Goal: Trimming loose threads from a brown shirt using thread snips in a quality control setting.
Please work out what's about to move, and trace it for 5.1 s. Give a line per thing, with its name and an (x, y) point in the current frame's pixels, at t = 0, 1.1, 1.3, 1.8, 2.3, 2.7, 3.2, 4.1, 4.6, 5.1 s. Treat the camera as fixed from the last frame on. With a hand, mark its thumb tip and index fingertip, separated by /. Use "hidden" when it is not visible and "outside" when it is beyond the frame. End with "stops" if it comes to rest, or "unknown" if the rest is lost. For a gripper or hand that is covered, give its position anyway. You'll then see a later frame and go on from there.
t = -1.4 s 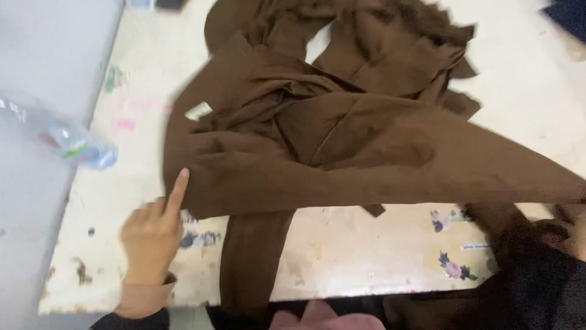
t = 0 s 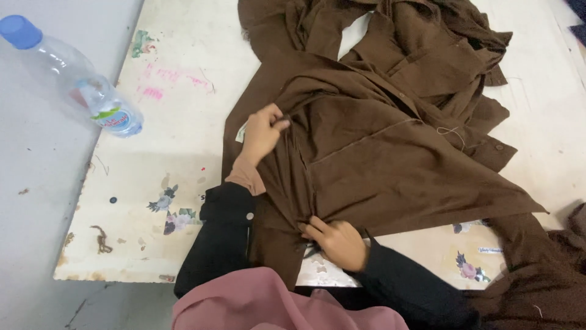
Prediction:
brown shirt: (348, 174) (375, 197) (394, 203) (392, 201) (385, 201) (378, 191) (388, 191) (374, 174) (351, 181) (354, 186)
black and teal thread snips: (313, 247) (426, 172) (445, 180) (438, 186) (428, 179) (447, 172) (435, 173) (484, 133) (419, 181) (534, 257)
left hand: (288, 125)/(283, 122) (386, 164)/(380, 178) (406, 182)/(370, 181) (393, 169)/(366, 172) (400, 169)/(402, 176) (393, 156)/(399, 169) (395, 153)/(399, 172) (339, 133)/(338, 133) (277, 103)/(314, 98) (257, 118)/(272, 103)
right hand: (316, 237)/(309, 234) (383, 171)/(381, 168) (406, 162)/(402, 167) (402, 178)/(402, 180) (404, 160)/(398, 182) (428, 159)/(408, 147) (411, 166)/(403, 160) (451, 113)/(458, 114) (383, 183)/(380, 179) (501, 253)/(481, 247)

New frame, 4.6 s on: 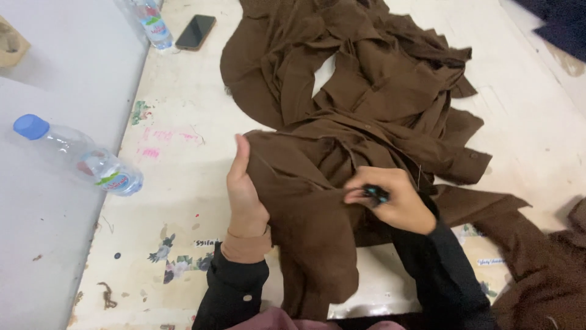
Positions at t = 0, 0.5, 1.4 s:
black and teal thread snips: (375, 193) (472, 249) (403, 217)
left hand: (241, 145)/(276, 135) (222, 160)/(237, 145) (268, 220)/(263, 196)
right hand: (346, 200)/(340, 196) (446, 249)/(429, 246) (406, 221)/(398, 200)

